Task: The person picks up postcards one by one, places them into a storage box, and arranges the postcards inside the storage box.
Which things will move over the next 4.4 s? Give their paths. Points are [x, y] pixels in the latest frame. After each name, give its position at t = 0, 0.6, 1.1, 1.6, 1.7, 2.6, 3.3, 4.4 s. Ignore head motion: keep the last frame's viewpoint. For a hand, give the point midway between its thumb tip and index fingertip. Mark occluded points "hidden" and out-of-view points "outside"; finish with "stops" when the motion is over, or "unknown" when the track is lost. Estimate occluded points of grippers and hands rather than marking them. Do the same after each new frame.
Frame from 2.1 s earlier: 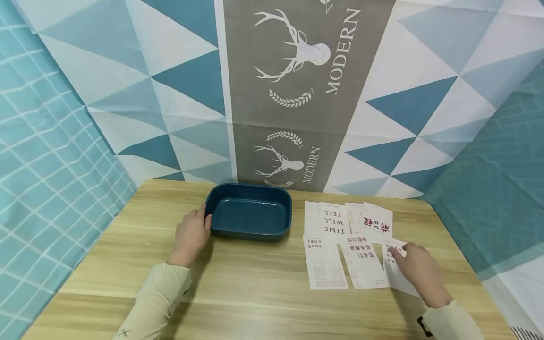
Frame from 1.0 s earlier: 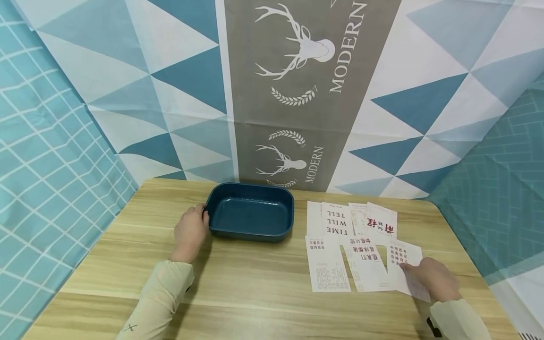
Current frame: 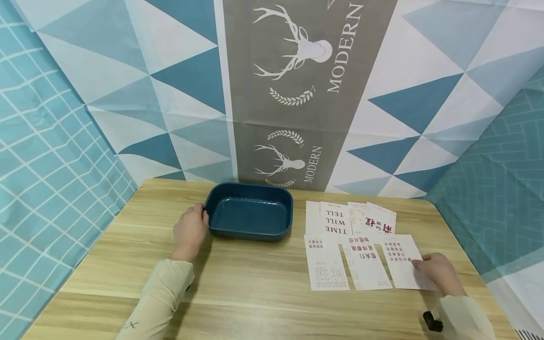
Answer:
white postcard with four lines of small red text: [405, 262] [404, 253] [392, 242] [373, 231] [369, 228] [324, 216] [301, 211] [278, 206]
right hand: [418, 265] [422, 249] [406, 234] [383, 221] [377, 219] [331, 201] [305, 197] [281, 191]

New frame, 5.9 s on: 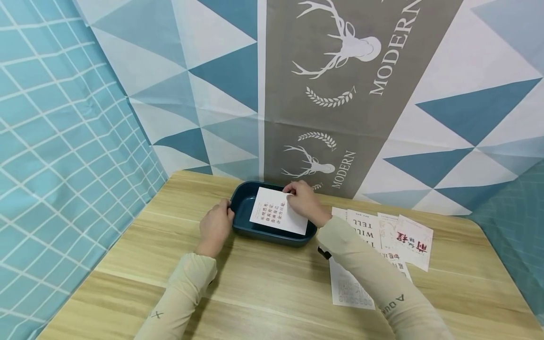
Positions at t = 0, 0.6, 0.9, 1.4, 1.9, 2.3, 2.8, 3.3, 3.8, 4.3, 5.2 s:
white postcard with four lines of small red text: [280, 211] [278, 217] [276, 219] stops
right hand: [282, 196] [279, 204] [276, 207] [275, 211] [273, 215] [272, 218] [272, 220] [275, 214] [294, 208] [335, 214] [382, 247]

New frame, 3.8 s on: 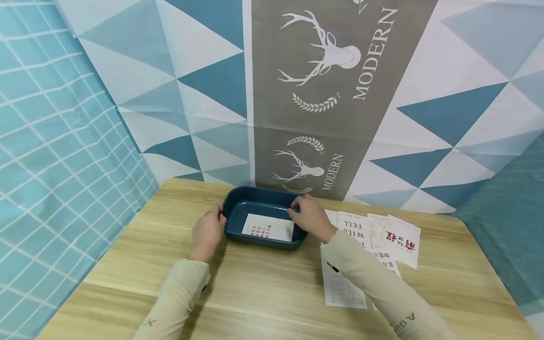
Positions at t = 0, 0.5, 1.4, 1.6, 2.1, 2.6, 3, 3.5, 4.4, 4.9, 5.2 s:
white postcard with three lines of large red Chinese text: [385, 276] [385, 276] [385, 276] [385, 276] [385, 276] [388, 279] [390, 280] [391, 280] [393, 277] [397, 275] [397, 271]
right hand: [286, 211] [325, 216] [371, 246] [380, 254] [393, 270] [389, 280] [389, 281] [389, 279] [402, 266] [408, 263] [406, 258]

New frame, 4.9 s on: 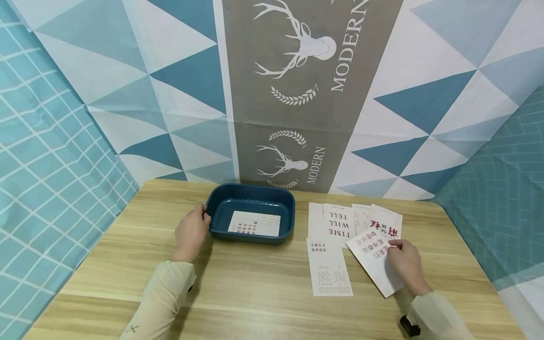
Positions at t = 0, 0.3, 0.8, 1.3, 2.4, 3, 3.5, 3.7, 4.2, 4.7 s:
white postcard with three lines of large red Chinese text: [380, 262] [379, 258] [374, 250] [362, 242] [333, 227] [316, 217] [305, 213] [302, 212] [288, 208] [279, 208]
right hand: [391, 249] [388, 245] [378, 235] [363, 226] [332, 208] [314, 199] [301, 195] [297, 194] [285, 191] [275, 190]

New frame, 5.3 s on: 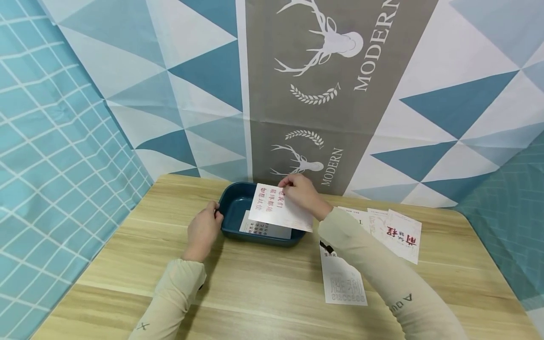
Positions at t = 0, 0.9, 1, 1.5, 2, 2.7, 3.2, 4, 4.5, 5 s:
white postcard with three lines of large red Chinese text: [282, 207] [270, 207] [269, 208] [269, 212] [268, 213] [265, 218] [264, 221] stops
right hand: [277, 188] [266, 191] [265, 191] [264, 194] [264, 195] [260, 203] [257, 207] [257, 210] [259, 214] [258, 217]

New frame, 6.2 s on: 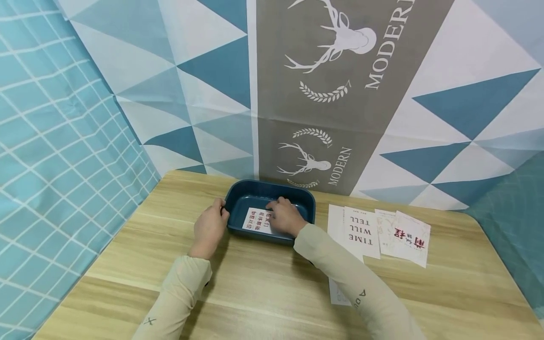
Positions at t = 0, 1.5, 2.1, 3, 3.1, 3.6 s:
right hand: [263, 213] [297, 205] [317, 214] [349, 235] [351, 238] [358, 254]

